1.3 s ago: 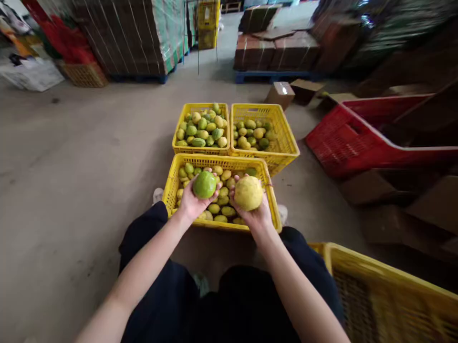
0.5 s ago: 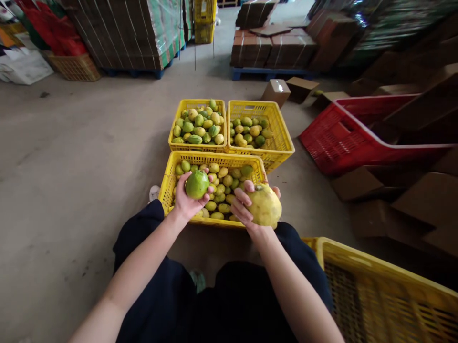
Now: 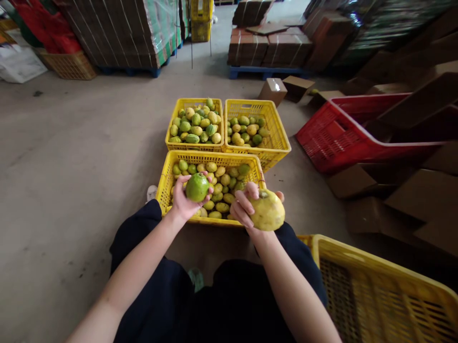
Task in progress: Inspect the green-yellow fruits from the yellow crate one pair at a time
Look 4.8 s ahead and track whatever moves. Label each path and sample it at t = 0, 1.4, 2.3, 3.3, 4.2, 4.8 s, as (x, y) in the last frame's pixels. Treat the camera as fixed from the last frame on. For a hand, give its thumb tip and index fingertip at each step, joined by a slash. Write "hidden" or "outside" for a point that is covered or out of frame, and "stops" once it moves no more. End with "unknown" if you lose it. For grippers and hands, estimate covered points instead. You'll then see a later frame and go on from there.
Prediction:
round green fruit: (197, 188) (205, 178) (212, 180) (194, 181) (204, 187) (204, 185)
large pale yellow fruit: (267, 211) (236, 178) (233, 179) (235, 189) stops
left hand: (192, 176)/(203, 173) (215, 187)/(201, 169) (206, 178)/(205, 169) (189, 166)/(206, 169) (198, 173)/(205, 163) (199, 173)/(205, 165)
right hand: (276, 194)/(264, 199) (227, 184)/(248, 170) (242, 179)/(241, 173) (241, 174)/(224, 178) (244, 178)/(237, 171) (242, 180)/(236, 172)

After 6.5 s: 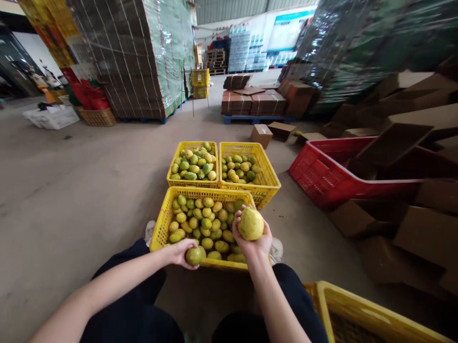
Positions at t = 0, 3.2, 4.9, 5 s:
oval yellow-green fruit: hidden (217, 218) (259, 222) (255, 220)
ridged green-yellow fruit: hidden hidden (203, 218) (201, 206)
left hand: (199, 242)/(198, 243) (180, 232)/(179, 228) (210, 216)/(203, 212) (205, 209)/(198, 203)
right hand: (257, 217)/(253, 207) (214, 219)/(217, 211) (266, 207)/(257, 207) (261, 206)/(253, 205)

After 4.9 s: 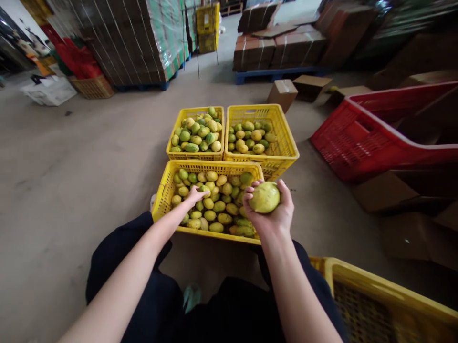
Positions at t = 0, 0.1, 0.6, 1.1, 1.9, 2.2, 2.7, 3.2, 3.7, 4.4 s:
oval yellow-green fruit: (265, 197) (260, 195) (225, 205) (215, 203) (209, 203) (209, 200) (211, 201) (214, 199) (213, 202) (212, 210)
ridged green-yellow fruit: (205, 191) (202, 180) (194, 181) (198, 198) (196, 200) (189, 192) (183, 190) (178, 192) (174, 196) (175, 210)
left hand: (212, 190)/(205, 186) (206, 183)/(199, 176) (185, 177)/(199, 172) (195, 180)/(202, 189) (190, 183)/(198, 191) (188, 180)/(191, 180) (178, 174)/(186, 177) (176, 178)/(179, 181) (173, 178)/(176, 184) (182, 192)/(189, 209)
right hand: (277, 180)/(264, 180) (269, 178)/(259, 178) (234, 186)/(222, 189) (221, 188)/(213, 195) (213, 186)/(207, 193) (201, 190)/(212, 187) (211, 183)/(209, 186) (217, 183)/(210, 189) (216, 181)/(206, 190) (212, 185)/(203, 201)

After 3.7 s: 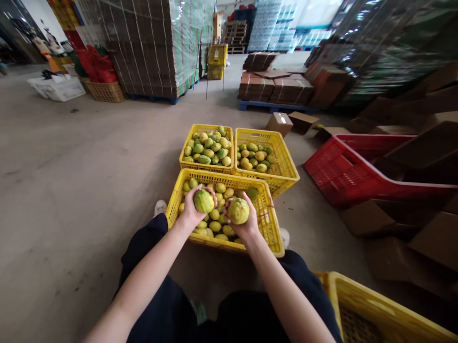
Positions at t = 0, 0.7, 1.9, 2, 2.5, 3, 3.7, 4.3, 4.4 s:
oval yellow-green fruit: (238, 211) (241, 217) (237, 199) (235, 197) (215, 192) (206, 192) (220, 210) stops
ridged green-yellow fruit: (203, 201) (211, 214) (208, 203) (209, 203) (214, 210) (236, 205) (233, 216) stops
left hand: (203, 185)/(207, 190) (218, 198)/(224, 214) (209, 190)/(216, 189) (209, 190)/(217, 184) (211, 187)/(217, 190) (198, 180)/(208, 182) (214, 195)/(227, 205) stops
right hand: (240, 192)/(232, 199) (241, 194)/(232, 208) (245, 192)/(235, 191) (241, 192)/(236, 189) (203, 218)/(209, 195) (226, 204)/(231, 195) (243, 206)/(227, 207) stops

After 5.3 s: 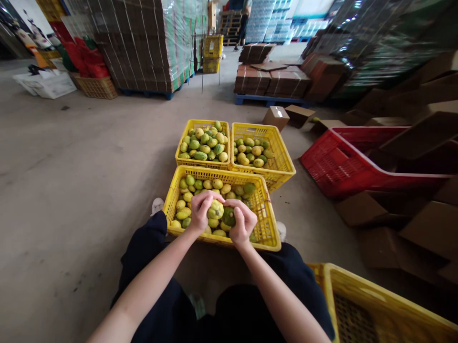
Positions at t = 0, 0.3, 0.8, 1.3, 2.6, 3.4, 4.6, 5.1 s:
oval yellow-green fruit: (215, 210) (212, 205) (204, 196) (205, 194) (202, 194) (201, 195) (204, 197) (204, 197)
ridged green-yellow fruit: (229, 216) (228, 214) (229, 201) (233, 203) stops
left hand: (211, 195)/(224, 204) (208, 190)/(218, 198) (197, 181)/(205, 186) (199, 180)/(208, 178) (195, 179)/(203, 181) (195, 182)/(202, 182) (199, 185)/(208, 182) (198, 185)/(207, 181)
right hand: (237, 206)/(222, 206) (237, 201)/(223, 205) (232, 191)/(232, 192) (235, 189)/(227, 192) (234, 194)/(230, 192) stops

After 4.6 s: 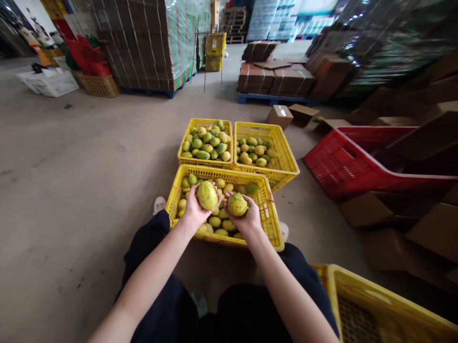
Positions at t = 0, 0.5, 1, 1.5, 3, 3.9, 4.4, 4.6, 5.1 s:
oval yellow-green fruit: (208, 196) (208, 196) (208, 196) (207, 196) (207, 200) (228, 203) (226, 203) (229, 201) (244, 200)
ridged green-yellow fruit: (237, 205) (236, 206) (236, 206) (235, 206) (233, 197) (204, 195) (207, 200) (209, 199) (203, 191)
right hand: (239, 196)/(231, 190) (239, 197)/(233, 190) (238, 197)/(232, 190) (238, 198)/(232, 191) (230, 191)/(237, 186) (215, 214)/(231, 192) (214, 212)/(223, 196) (231, 195)/(230, 188) (252, 187)/(242, 184)

